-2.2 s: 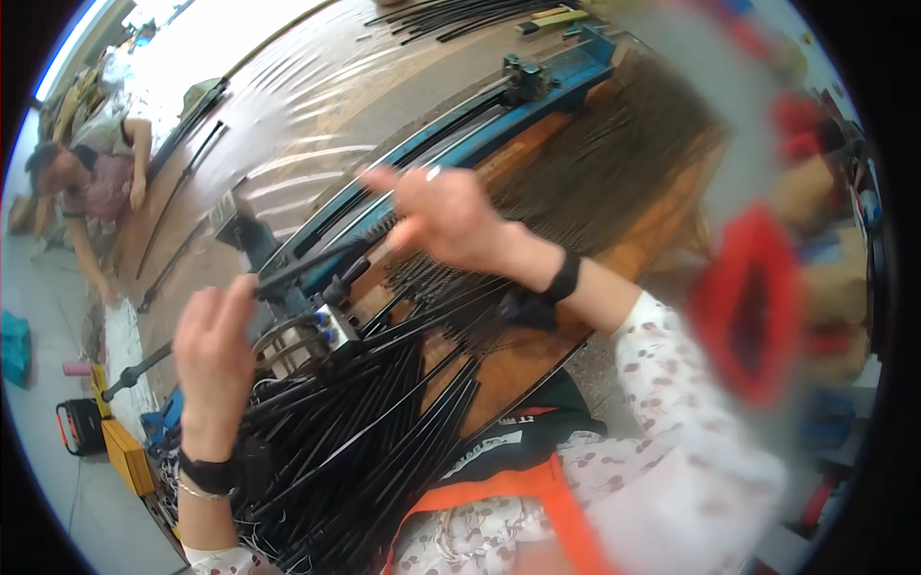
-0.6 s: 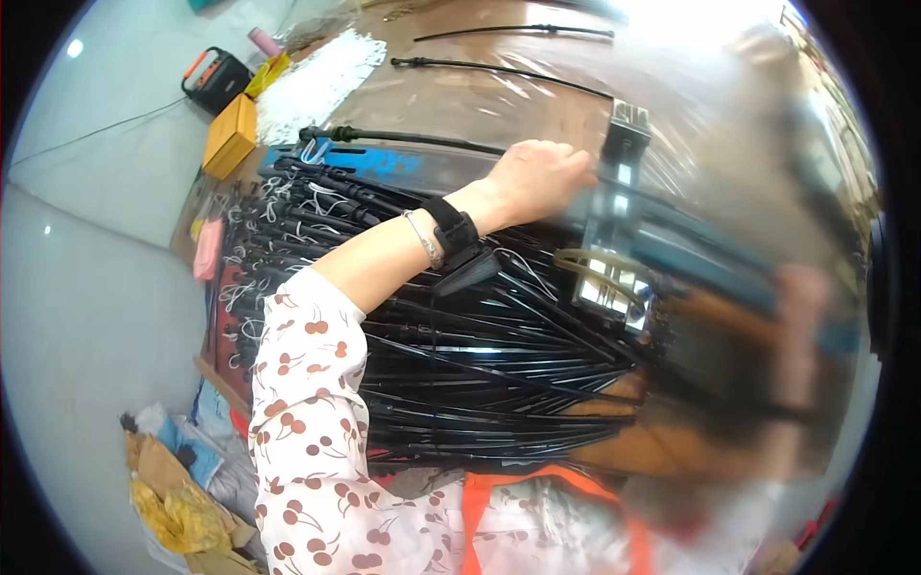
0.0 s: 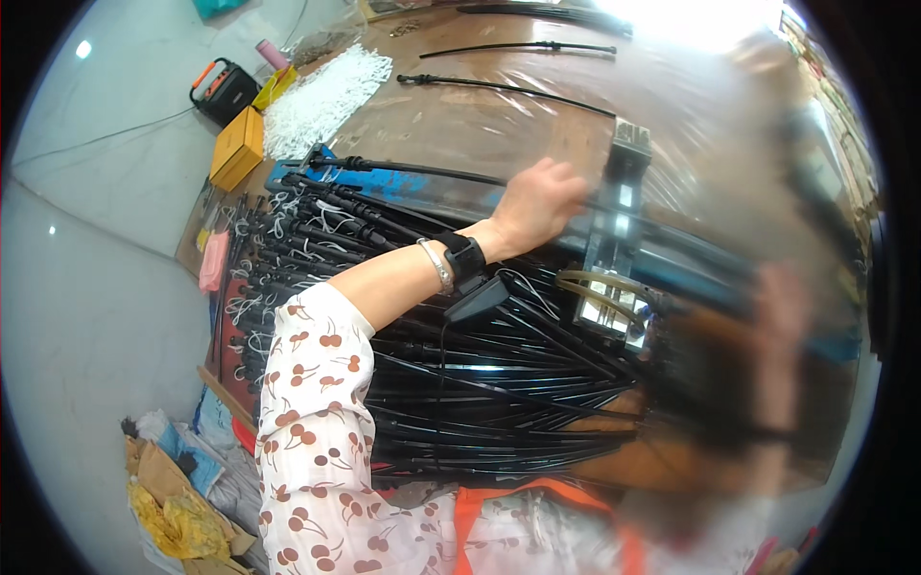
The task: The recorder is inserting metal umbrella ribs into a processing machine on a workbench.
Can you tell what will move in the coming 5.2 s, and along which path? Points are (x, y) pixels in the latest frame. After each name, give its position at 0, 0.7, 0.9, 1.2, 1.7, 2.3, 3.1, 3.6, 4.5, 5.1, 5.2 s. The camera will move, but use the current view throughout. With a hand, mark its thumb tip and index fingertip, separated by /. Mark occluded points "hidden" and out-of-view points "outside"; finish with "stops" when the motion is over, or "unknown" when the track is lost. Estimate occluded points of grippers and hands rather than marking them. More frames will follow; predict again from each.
black umbrella shaft: (486, 180) (500, 179) (473, 150) (477, 131) (500, 92) stops
black umbrella shaft: hidden hidden (520, 389) (520, 389) (521, 371) (529, 386) (440, 353) (377, 347) (440, 349) (652, 292) (615, 245)
long coil spring: hidden hidden hidden hidden (707, 417) (710, 410) hidden hidden hidden (719, 342) (725, 321)
metal sliding carriage of the machine: (774, 280) (816, 318) stops
left hand: (585, 208)/(577, 198) (570, 195)/(569, 197) (556, 181)/(560, 178) (515, 200)/(515, 196) (546, 386)/(569, 381) (558, 403)/(602, 387) (610, 397)/(614, 385) (521, 386)/(516, 377) (497, 360)/(528, 338) (586, 260)/(653, 258) (587, 259)/(647, 256)
right hand: (767, 296)/(769, 278) (675, 318)/(679, 303) (672, 340)/(692, 320) (644, 449)/(649, 428) (653, 423)/(656, 397) (658, 417)/(660, 402) (652, 376)/(653, 362) (560, 377)/(564, 359) (583, 366)/(590, 327) (709, 338)/(737, 311) (712, 342)/(738, 310)

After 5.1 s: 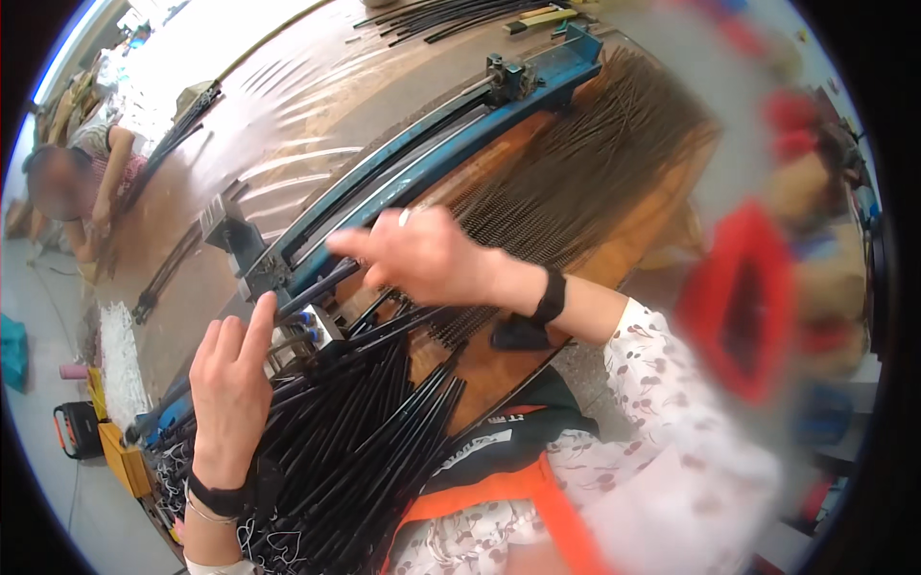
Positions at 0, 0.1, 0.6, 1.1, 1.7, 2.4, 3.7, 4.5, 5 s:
black umbrella shaft: (237, 338) (204, 344) (110, 375) (158, 428) (213, 305) (228, 316) (174, 287) stops
black umbrella shaft: hidden hidden hidden hidden hidden hidden (353, 465) (340, 430) (350, 415)
long coil spring: (377, 252) (358, 236) (224, 156) (142, 190) hidden hidden hidden hidden hidden
long coil spring: hidden hidden hidden hidden hidden hidden hidden (512, 285) (528, 295)
metal sliding carriage of the machine: (508, 79) (508, 79) (508, 79) (508, 79) (491, 69) (436, 125) hidden hidden (504, 80)
left hand: (234, 348)/(251, 294) (232, 348)/(247, 299) (102, 365)/(93, 348) (144, 419)/(133, 406) (241, 271)/(234, 271) (247, 281)/(244, 285) (378, 436)/(375, 428) (366, 413)/(370, 379) (381, 397)/(391, 366)
right hand: (371, 259)/(350, 220) (373, 260)/(353, 216) (319, 207)/(320, 203) (238, 286)/(243, 278) (482, 80)/(481, 75) (440, 158)/(419, 144) (493, 352)/(485, 348) (469, 334)/(461, 324) (459, 343)/(442, 325)

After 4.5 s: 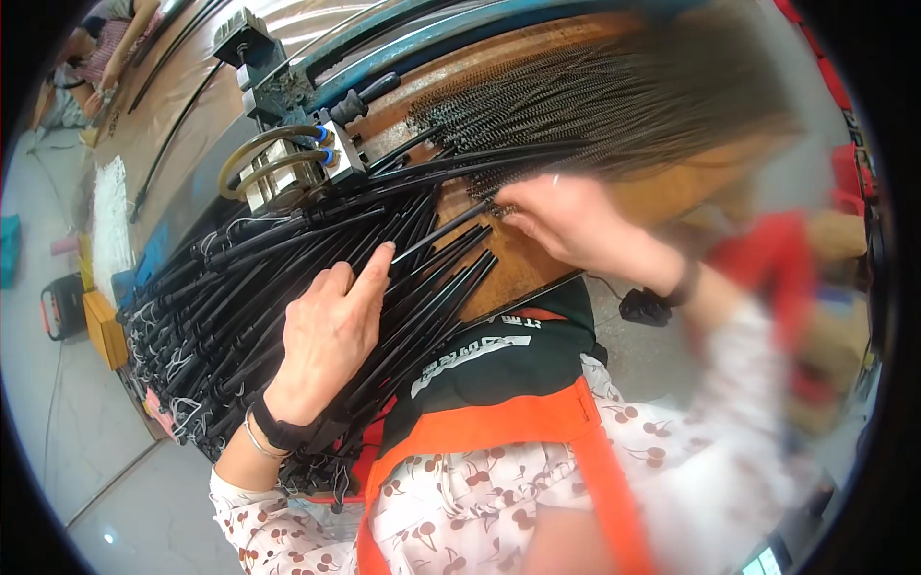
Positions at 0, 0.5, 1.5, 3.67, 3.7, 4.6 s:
black umbrella shaft: (338, 302) (416, 281) (544, 123) outside outside (24, 359)
long coil spring: (590, 172) (616, 189) (671, 118) (583, 35) (595, 27) outside
left hand: (375, 285)/(390, 241) (404, 266)/(428, 226) (556, 132)/(561, 114) (362, 65)/(399, 30) (340, 64)/(376, 27) (89, 284)/(79, 268)
right hand: (523, 215)/(518, 199) (518, 219)/(511, 188) (629, 124)/(629, 73) (563, 50)/(561, 28) (577, 42)/(576, 16) (231, 78)/(235, 72)

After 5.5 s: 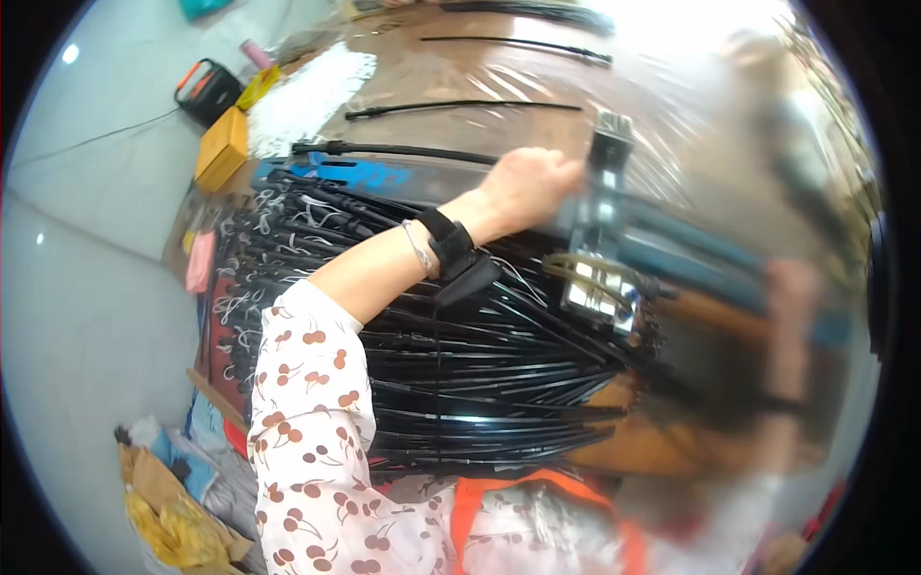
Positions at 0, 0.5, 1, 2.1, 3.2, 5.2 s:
black umbrella shaft: (475, 158) (478, 189) (463, 170) (459, 106) stops
black umbrella shaft: hidden hidden hidden (624, 350) (717, 291) (331, 191)
long coil spring: hidden hidden hidden (702, 397) (730, 360) (573, 65)
metal sliding carriage of the machine: (789, 276) (775, 276) (795, 295) stops
left hand: (566, 185)/(566, 180) (550, 191)/(539, 189) (522, 179)/(507, 180) (587, 387)/(623, 375) (684, 294)/(707, 293) (351, 185)/(366, 149)
right hand: (778, 270)/(778, 267) (758, 273)/(759, 264) (637, 311)/(652, 287) (665, 379)/(668, 375) (726, 339)/(744, 317) (567, 184)/(570, 178)

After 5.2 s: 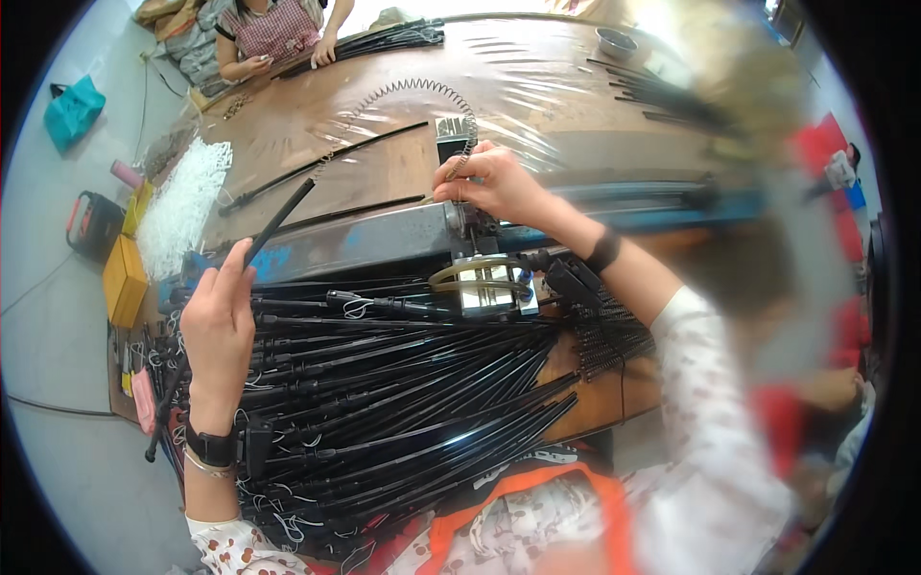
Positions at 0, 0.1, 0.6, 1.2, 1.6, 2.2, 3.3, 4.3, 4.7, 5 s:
black umbrella shaft: (223, 285) (228, 279) (320, 216) (344, 214) (353, 226) (373, 229) (340, 194) stops
black umbrella shaft: hidden hidden hidden hidden hidden hidden (465, 319) (488, 311) (509, 259) (517, 232)
long coil spring: hidden hidden hidden hidden hidden hidden hidden (656, 300) (658, 260) (680, 261)
metal sliding carriage of the machine: (701, 194) (701, 194) (680, 180) (677, 188) (712, 197) stops
left hand: (242, 272)/(244, 234) (251, 263)/(251, 227) (416, 204)/(426, 195) (451, 204)/(441, 198) (441, 207)/(427, 212) (414, 209)/(413, 207) (558, 335)/(577, 308) (509, 315)/(532, 291) (543, 275)/(570, 252) (576, 255)/(600, 236)
right hand: (435, 195)/(438, 188) (422, 209)/(425, 202) (666, 180)/(668, 180) (664, 192)/(662, 183) (606, 267)/(605, 253) (572, 286)/(579, 271) (596, 338)/(590, 323) (633, 304)/(651, 280) (654, 279)/(662, 252) (674, 275)/(683, 252)

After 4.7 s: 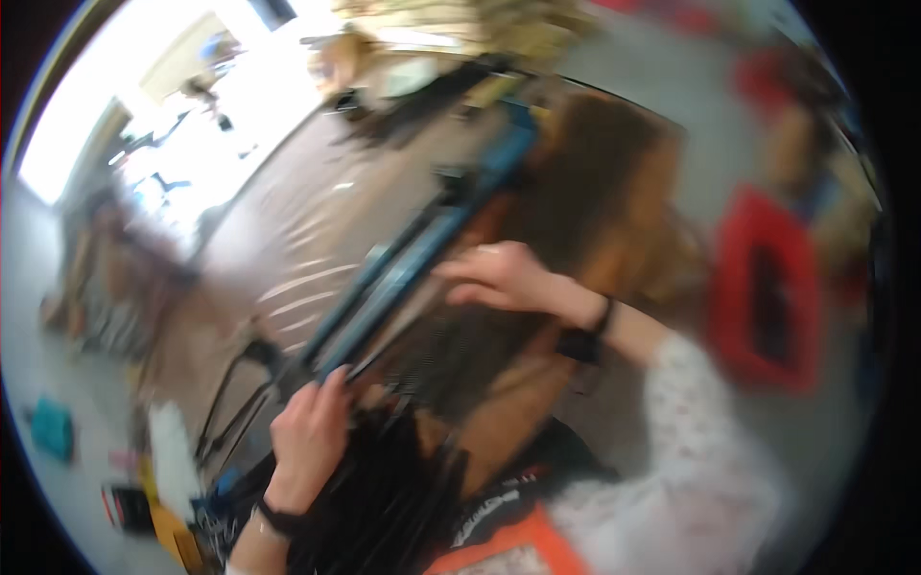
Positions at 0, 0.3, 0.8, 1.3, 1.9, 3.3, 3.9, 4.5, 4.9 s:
black umbrella shaft: (309, 410) (301, 388) (342, 352) (350, 354) (358, 352) (348, 346) (328, 326) (177, 400) (193, 507)
long coil spring: (446, 295) (479, 268) (498, 243) (524, 247) (533, 254) (480, 275) hidden hidden (189, 317)
left hand: (351, 396)/(352, 367) (359, 364)/(364, 336) (379, 340)/(383, 319) (406, 335)/(404, 317) (413, 334)/(410, 316) (368, 344)/(373, 325) (293, 357)/(296, 335) (181, 399)/(174, 373) (199, 496)/(186, 481)
right hand: (457, 312)/(443, 286) (485, 283)/(475, 258) (523, 199)/(528, 194) (572, 170)/(559, 157) (588, 183)/(576, 165) (470, 266)/(451, 247) (396, 309)/(389, 282) (356, 301)/(351, 295) (262, 379)/(261, 371)

